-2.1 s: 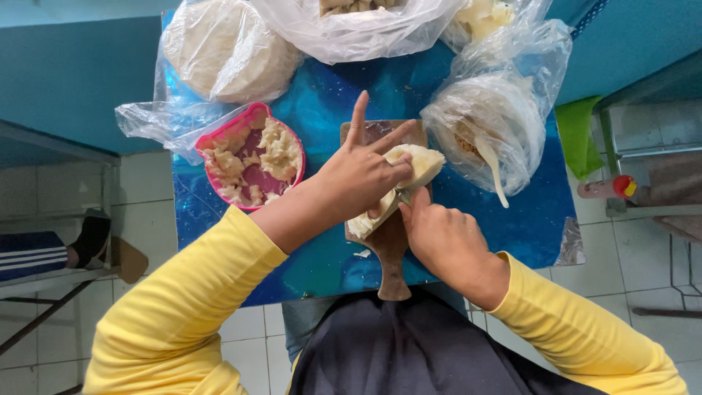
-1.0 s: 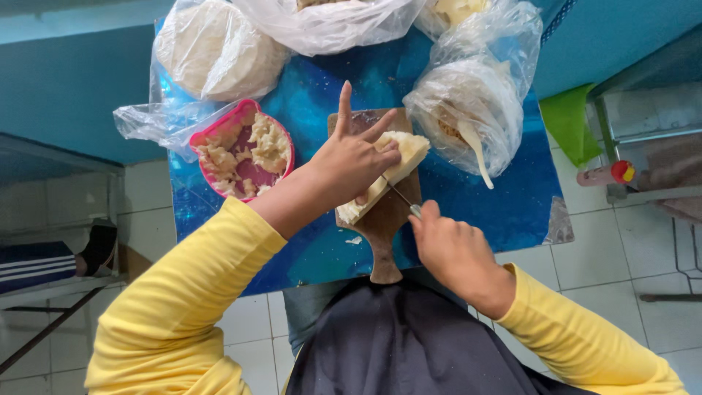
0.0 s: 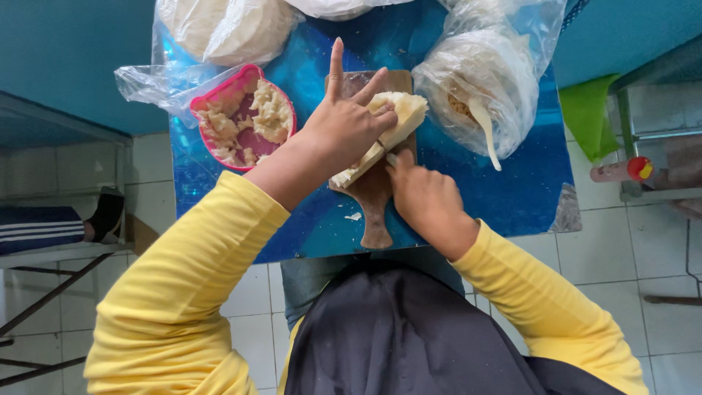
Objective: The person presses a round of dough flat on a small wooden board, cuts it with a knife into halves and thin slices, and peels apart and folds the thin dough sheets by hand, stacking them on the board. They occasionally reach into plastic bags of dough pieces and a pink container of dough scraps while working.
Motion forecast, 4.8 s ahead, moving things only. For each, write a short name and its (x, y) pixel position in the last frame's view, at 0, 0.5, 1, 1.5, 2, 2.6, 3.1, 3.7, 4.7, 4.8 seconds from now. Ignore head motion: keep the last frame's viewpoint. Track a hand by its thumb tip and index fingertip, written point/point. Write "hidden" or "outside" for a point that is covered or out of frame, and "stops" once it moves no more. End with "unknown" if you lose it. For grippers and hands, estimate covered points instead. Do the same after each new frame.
kitchen knife: (388, 156) (478, 203) (676, 120) (616, 136) (571, 137) hidden hidden hidden hidden hidden
small blue table: (360, 68) (360, 68) (345, 67) (350, 69) (357, 89) (353, 71) (348, 76) stops
thick wedge of dough sheets: (351, 170) (362, 164) (359, 154) (359, 154) (359, 154) (359, 154) (359, 154) (366, 152) (348, 170) (340, 174)
frayed wedge of dough sheets: (404, 113) (409, 113) (400, 121) (400, 121) (400, 121) (400, 121) (400, 121) (383, 119) (387, 131) (386, 134)
left hand: (357, 146)/(380, 125) (363, 142)/(404, 106) (204, 165)/(182, 151) (203, 158)/(186, 150) (206, 170)/(191, 159) (198, 163)/(179, 158) (202, 165)/(185, 159) (379, 137)/(344, 110) (353, 163)/(355, 161) (345, 169)/(352, 167)
right hand: (390, 172)/(408, 166) (498, 232)/(506, 229) (640, 148)/(638, 145) (602, 137)/(610, 127) (565, 156)/(580, 139) (519, 119)/(538, 98) (561, 147)/(577, 99) (385, 101)/(369, 69) (398, 143)/(380, 116) (399, 145)/(383, 120)

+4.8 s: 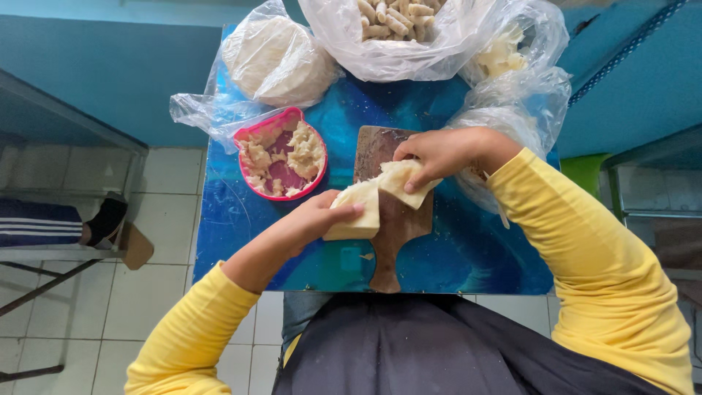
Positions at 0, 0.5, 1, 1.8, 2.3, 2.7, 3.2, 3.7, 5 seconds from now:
kitchen knife: hidden hidden hidden hidden (621, 180) (411, 215) (388, 213) (390, 212) (450, 101)
thick wedge of dough sheets: (355, 212) (346, 229) (353, 219) (358, 222) (359, 224) (360, 224) (360, 222) (356, 224) (332, 250)
frayed wedge of dough sheets: (405, 182) (401, 189) (398, 178) (391, 189) stops
left hand: (361, 208)/(365, 206) (348, 228)/(352, 217) (356, 214)/(360, 195) (361, 208)/(355, 194) (364, 205)/(365, 198) (361, 204)/(358, 197) (362, 205)/(357, 193) (356, 207)/(355, 197) (338, 255)/(330, 216)
right hand: (411, 193)/(397, 168) (413, 200)/(398, 177) (402, 181)/(385, 154) (524, 172)/(534, 158) (608, 201)/(619, 205) (440, 256)/(436, 237) (407, 243)/(411, 231) (423, 247)/(420, 233) (580, 145)/(637, 101)

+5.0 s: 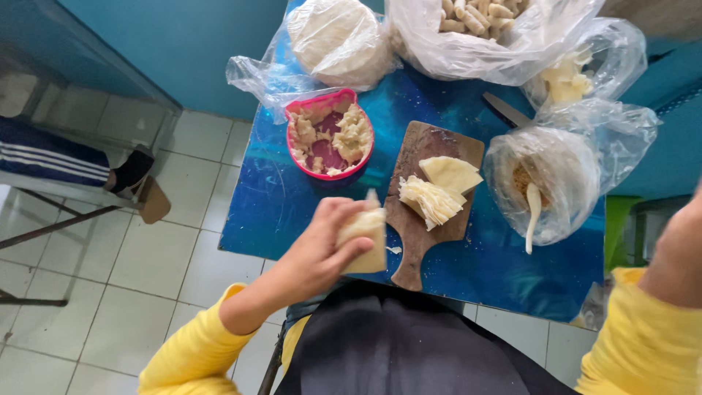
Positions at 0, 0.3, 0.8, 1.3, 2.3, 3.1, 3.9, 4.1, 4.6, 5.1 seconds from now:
thick wedge of dough sheets: (364, 238) (428, 227) (386, 191) (357, 227) (370, 77) hidden hidden hidden hidden hidden
frayed wedge of dough sheets: (431, 202) (431, 202) (431, 202) (431, 202) (431, 202) (431, 202) (419, 229) stops
small smooth dough wedge: (451, 173) (451, 173) (451, 173) (451, 173) (451, 173) (451, 173) (451, 173) (451, 173) (444, 178) (366, 72)
plastic bag of round dough sheets: (339, 43) (339, 43) (339, 41) (343, 44) hidden (345, 57) (345, 55) (346, 52) (346, 49) (340, 40)
left hand: (368, 244)/(365, 204) (429, 250)/(429, 199) (283, 85)/(286, 66) (334, 90)/(318, 64) unknown
right hand: (636, 180)/outside (420, 254)/(417, 187) (392, 191)/(380, 156) (350, 236)/(340, 179) (383, 42)/(375, 40) (355, 124)/(355, 96) (425, 229)/(431, 187) (436, 219)/(442, 189) (448, 195)/(449, 170) (350, 78)/(373, 54)

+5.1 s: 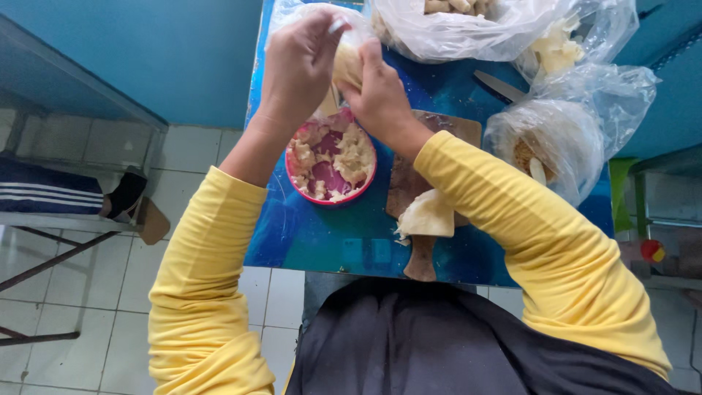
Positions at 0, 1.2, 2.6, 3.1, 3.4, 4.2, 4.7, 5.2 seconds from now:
frayed wedge of dough sheets: (427, 216) (422, 221) (430, 143) (430, 146) (426, 147) (356, 41) (368, 88) (362, 89)
thin stack of dough sheets: hidden hidden hidden hidden hidden (448, 130) (434, 146) (462, 118)
plastic bag of round dough sheets: (318, 33) (318, 53) (337, 47) stops
left hand: (345, 27)/(344, 26) (351, 105)/(339, 87) (400, 146)/(416, 121) (410, 151)/(415, 125) (421, 154)/(414, 124) (352, 50)/(347, 11) (354, 78)/(356, 65) (403, 268)/(455, 220)
right hand: (333, 73)/(353, 44) (436, 236)/(426, 207) (438, 155)/(447, 143) (442, 155)/(444, 145) (449, 150)/(442, 146) (463, 128)/(457, 117) (444, 141)/(440, 133) (465, 125)/(470, 118)

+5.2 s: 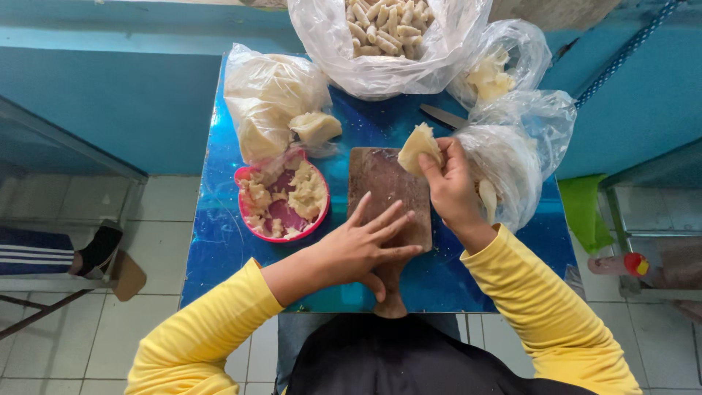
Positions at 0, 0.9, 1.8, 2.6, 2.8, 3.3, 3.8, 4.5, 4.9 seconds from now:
thin stack of dough sheets: (419, 149) (383, 187) (394, 198) (347, 175) (370, 185) (380, 193) (382, 201) (342, 179) (346, 181)
single thin dough sheet: hidden hidden (407, 191) (384, 187) (397, 198) hidden hidden hidden hidden
left hand: (378, 302)/(424, 248) (357, 194)/(396, 191) (379, 206)/(399, 198) (331, 193)/(352, 173) (343, 201)/(370, 187) (385, 216)/(389, 197) (381, 213)/(388, 198) (340, 197)/(350, 177) (344, 200)/(358, 183)
right hand: (423, 155)/(427, 149) (393, 203)/(393, 192) (418, 188)/(415, 186) (384, 206)/(391, 199) (391, 204)/(395, 193) (397, 205)/(395, 199) (410, 190)/(403, 193) (392, 209)/(393, 201) (398, 225)/(393, 215)

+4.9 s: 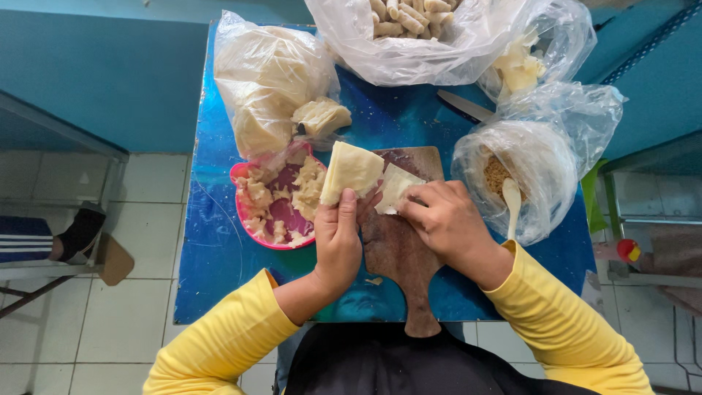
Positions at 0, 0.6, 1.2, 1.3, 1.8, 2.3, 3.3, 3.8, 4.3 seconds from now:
thin stack of dough sheets: (351, 172) (369, 177) (392, 187) (392, 187) (368, 179) (360, 174) (396, 190) (379, 189) (356, 177)
single thin dough sheet: hidden hidden hidden hidden (443, 164) (402, 189) (411, 199) (416, 204) hidden
single thin dough sheet: hidden hidden hidden hidden hidden hidden (395, 207) (450, 166) (402, 200)
left hand: (349, 194)/(364, 174) (359, 200)/(370, 174) (380, 210)/(399, 202) (377, 210)/(397, 202) (355, 203)/(373, 177) (351, 200)/(364, 170) (379, 220)/(399, 202) (370, 206)/(382, 185) (345, 199)/(367, 188)
right hand: (406, 220)/(401, 209) (426, 198)/(429, 193) (399, 210)/(402, 199) (403, 208)/(404, 199) (455, 162)/(453, 161) (409, 217)/(408, 209) (406, 214)/(407, 203) (475, 162)/(466, 162) (411, 233)/(409, 223)

